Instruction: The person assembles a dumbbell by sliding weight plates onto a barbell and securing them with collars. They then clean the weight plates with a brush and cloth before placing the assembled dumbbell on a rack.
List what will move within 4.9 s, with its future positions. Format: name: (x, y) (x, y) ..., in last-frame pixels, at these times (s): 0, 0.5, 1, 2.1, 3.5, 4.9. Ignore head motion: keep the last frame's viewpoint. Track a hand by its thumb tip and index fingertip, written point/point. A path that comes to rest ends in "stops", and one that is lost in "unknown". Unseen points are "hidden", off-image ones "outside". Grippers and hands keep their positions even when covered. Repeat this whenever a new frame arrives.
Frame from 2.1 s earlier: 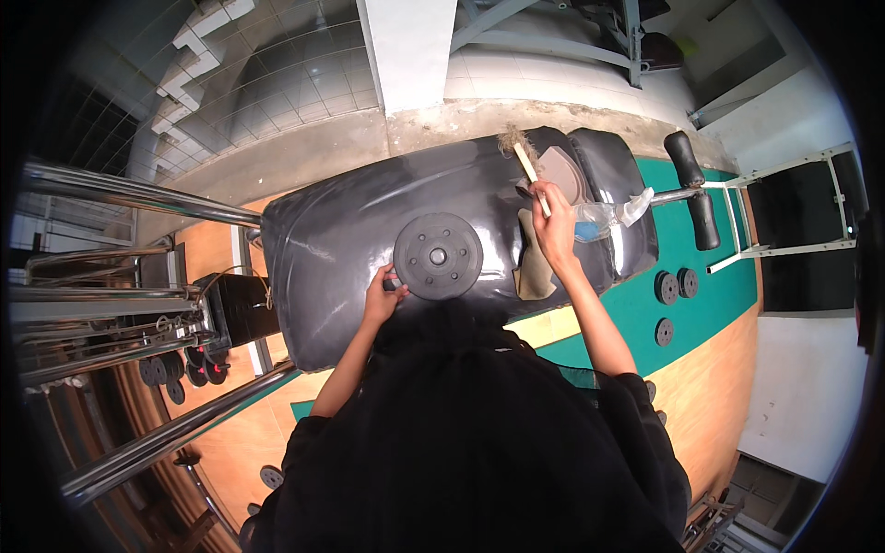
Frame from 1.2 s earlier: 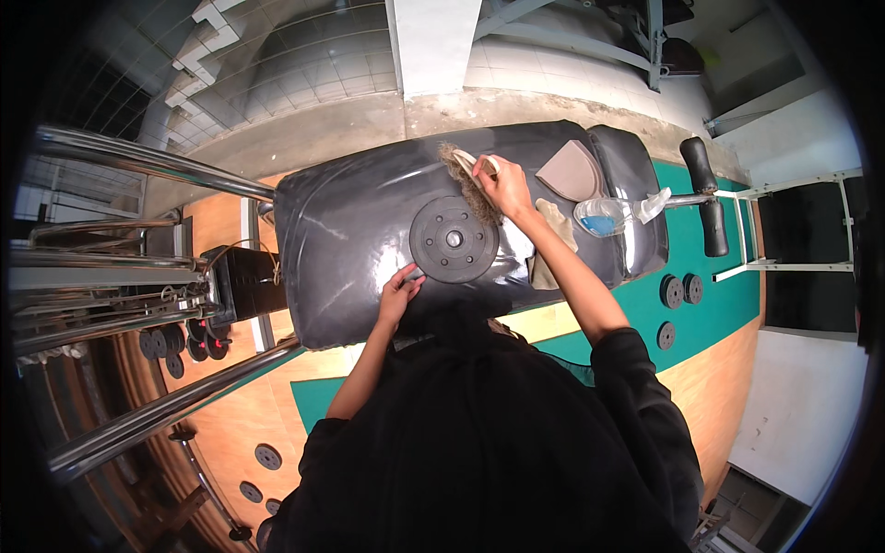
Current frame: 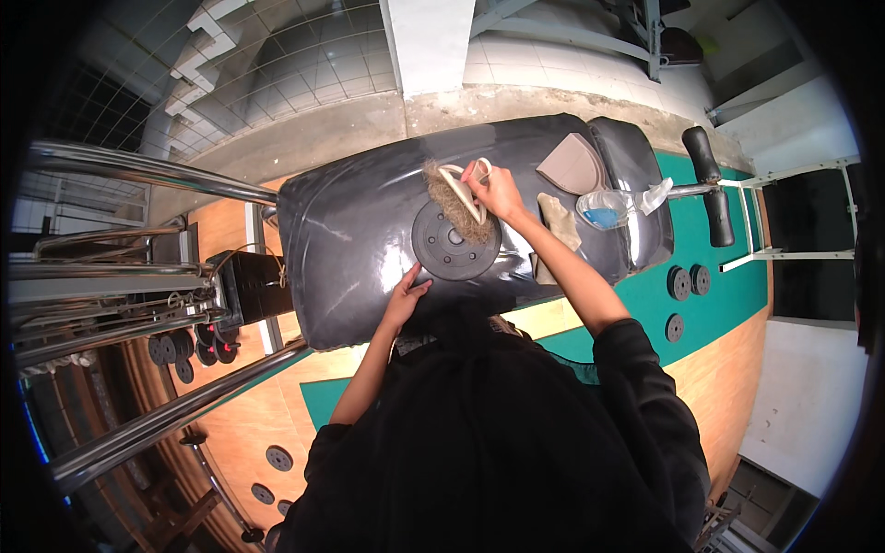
cream hand brush with brown bristles: (459, 198) (477, 172) (489, 177) (491, 211) (482, 151) (441, 199)
right hand: (469, 178)/(466, 180) (485, 167)/(484, 166) (507, 194)/(503, 192) (508, 197)/(504, 198) (481, 161)/(478, 162) (447, 192)/(442, 193)

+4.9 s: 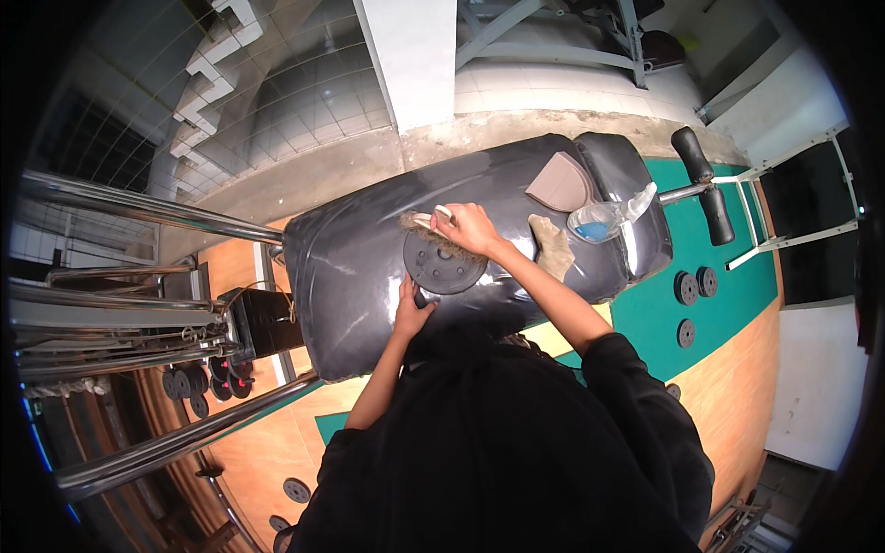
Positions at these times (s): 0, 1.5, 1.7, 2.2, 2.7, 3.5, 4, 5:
cream hand brush with brown bristles: (434, 228) (555, 179) (556, 186) stops
clear spray bottle with blue liquid: (607, 218) (607, 218) (607, 218) (610, 220) (587, 280) (504, 299) (518, 289) (519, 321)
left hand: (437, 303)/(403, 270) (547, 198)/(538, 193) (548, 204)/(539, 201) (543, 212)/(514, 183) (426, 270)/(415, 268) (438, 294)/(403, 266) stops
right hand: (442, 221)/(437, 222) (592, 258)/(588, 256) (611, 272)/(613, 268) (611, 205)/(631, 202) (565, 259)/(564, 261) (462, 265)/(466, 264) (488, 241)/(489, 240) (482, 285)/(485, 282)

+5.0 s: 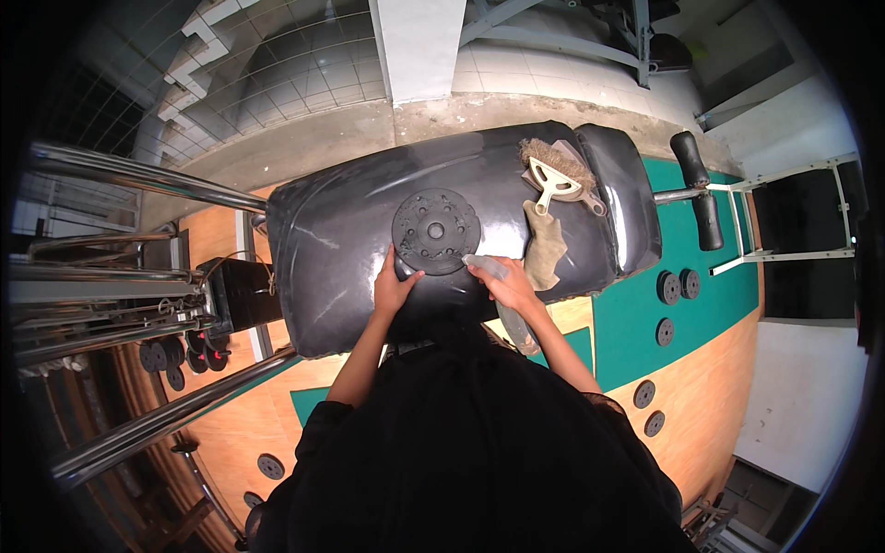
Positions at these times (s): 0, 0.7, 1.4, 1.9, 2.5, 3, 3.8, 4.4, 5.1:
clear spray bottle with blue liquid: (507, 307) (545, 262) (505, 167) stops
beige cleaning cloth: (543, 246) (543, 246) (543, 246) (539, 244) (446, 227) (431, 222) (435, 233) (417, 256) (495, 257)
left hand: (422, 273)/(389, 241) (419, 274)/(386, 243) (416, 275)/(384, 243) (419, 275)/(386, 243) (424, 275)/(375, 241) (427, 278)/(378, 246) (429, 280)/(382, 253) (426, 276)/(377, 248) (403, 272)/(394, 242)
right hand: (472, 268)/(474, 265) (555, 204)/(546, 206) (493, 150)/(514, 132) (529, 251)/(551, 223) (445, 219)/(439, 200) (437, 228)/(418, 213) (431, 220)/(415, 203) (431, 254)/(411, 251) (476, 248)/(453, 236)

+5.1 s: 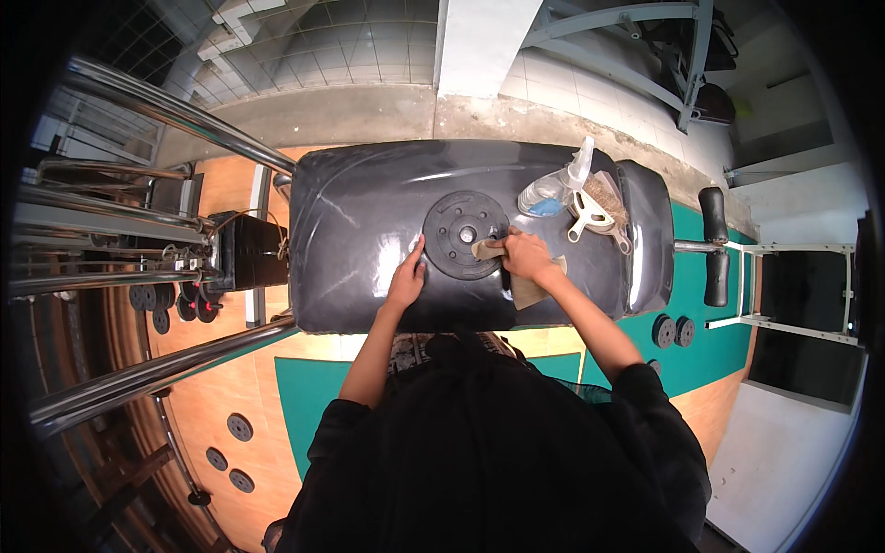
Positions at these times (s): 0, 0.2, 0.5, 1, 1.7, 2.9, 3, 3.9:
beige cleaning cloth: (520, 272) (455, 249) (498, 287) (513, 266) (468, 262) (486, 233) (487, 237) (471, 284)
right hand: (502, 258)/(482, 241) (455, 252)/(440, 232) (487, 271)/(468, 254) (511, 261)/(492, 241) (474, 265)/(459, 247) (489, 208)/(476, 189) (486, 212)/(476, 190) (471, 291)/(462, 267)

